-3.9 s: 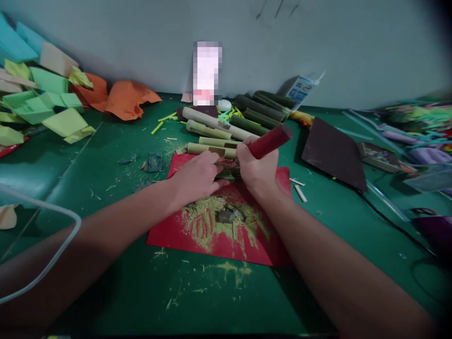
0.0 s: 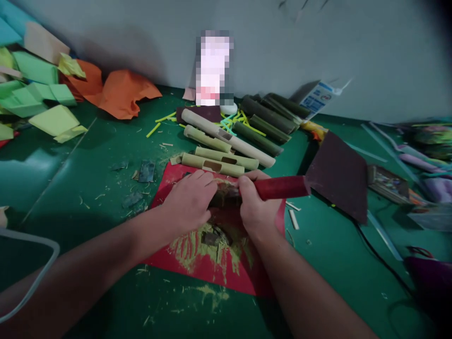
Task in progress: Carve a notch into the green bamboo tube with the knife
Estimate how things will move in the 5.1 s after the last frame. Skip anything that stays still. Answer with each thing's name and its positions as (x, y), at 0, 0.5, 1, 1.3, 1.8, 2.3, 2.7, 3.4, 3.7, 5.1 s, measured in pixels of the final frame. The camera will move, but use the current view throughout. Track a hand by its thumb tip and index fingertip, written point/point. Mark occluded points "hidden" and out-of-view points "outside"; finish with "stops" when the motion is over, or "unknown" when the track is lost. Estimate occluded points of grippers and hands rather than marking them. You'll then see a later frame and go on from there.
red-handled carving knife: (268, 189) (254, 187) (259, 184) (256, 183) (257, 184) (261, 181) (253, 182) (259, 183) stops
right hand: (241, 177)/(240, 186) (230, 178)/(234, 189) (234, 174)/(235, 183) (229, 179)/(234, 189) (233, 173)/(234, 183) (236, 173)/(237, 183) (230, 173)/(235, 183) (235, 172)/(235, 180) stops

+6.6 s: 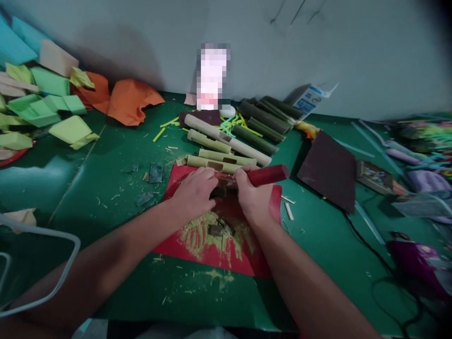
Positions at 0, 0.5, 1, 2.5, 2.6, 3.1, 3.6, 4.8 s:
red-handled carving knife: (258, 177) (273, 177) (285, 182) (276, 190) (277, 190) (276, 191) (272, 192) (262, 183)
left hand: (216, 196)/(213, 192) (213, 198)/(216, 192) (213, 197)/(222, 189) (221, 199)/(220, 192) (221, 200)/(219, 193) (218, 199)/(219, 192) (219, 197)/(221, 190) (222, 196)/(221, 187)
right hand: (237, 170)/(238, 175) (251, 168)/(248, 178) (260, 171)/(260, 181) (252, 180)/(253, 187) (252, 180)/(253, 187) (252, 179)/(252, 188) (248, 182)/(250, 188) (241, 180)/(245, 186)

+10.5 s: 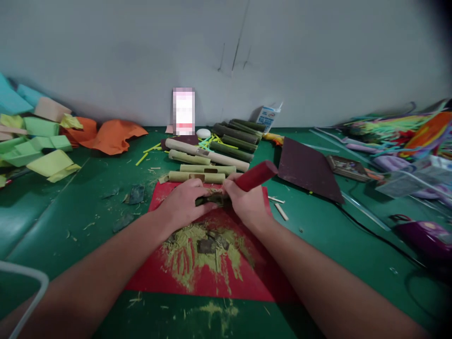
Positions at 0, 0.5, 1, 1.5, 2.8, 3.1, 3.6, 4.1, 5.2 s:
red-handled carving knife: (249, 180) (243, 181) (246, 178) (242, 180) (251, 185) (246, 185) (252, 192) (255, 190) (253, 187)
dark green bamboo tube: (211, 198) (210, 199) (211, 199) (209, 198) (213, 208) stops
left hand: (214, 204)/(212, 201) (215, 205)/(211, 201) (214, 204)/(210, 202) (214, 202)/(208, 203) (210, 212)/(211, 203) stops
right hand: (224, 184)/(230, 192) (222, 181)/(227, 189) (224, 181)/(228, 189) (222, 188)/(228, 194) (219, 195)/(224, 194) (216, 199)/(223, 192) (215, 197)/(223, 199) (223, 193)/(226, 197) (221, 191)/(225, 198)

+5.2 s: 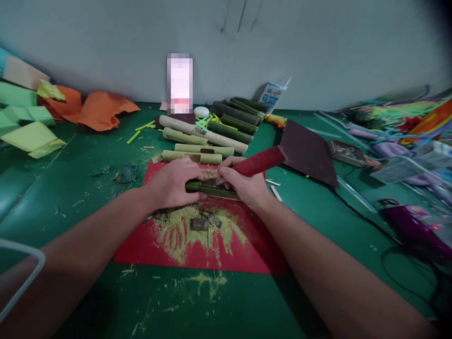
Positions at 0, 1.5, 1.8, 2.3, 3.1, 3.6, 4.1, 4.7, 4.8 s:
red-handled carving knife: (251, 166) (249, 163) (256, 158) (246, 159) (242, 160) (248, 163) (278, 155) (273, 163) (271, 163)
dark green bamboo tube: (208, 188) (209, 191) (209, 191) (209, 192) (210, 195) (214, 200) (210, 186) (207, 185) (206, 185)
left hand: (204, 192)/(203, 186) (205, 195)/(200, 187) (205, 196)/(200, 187) (203, 198)/(200, 188) (204, 199)/(202, 189) (207, 204)/(205, 195) (205, 190)/(203, 181) stops
right hand: (217, 169)/(222, 177) (214, 166)/(222, 159) (222, 157)/(224, 164) (218, 167)/(224, 174) (216, 171)/(221, 183) (218, 162)/(224, 174) (252, 142)/(240, 154) (259, 166)/(235, 166) (259, 165)/(236, 168)

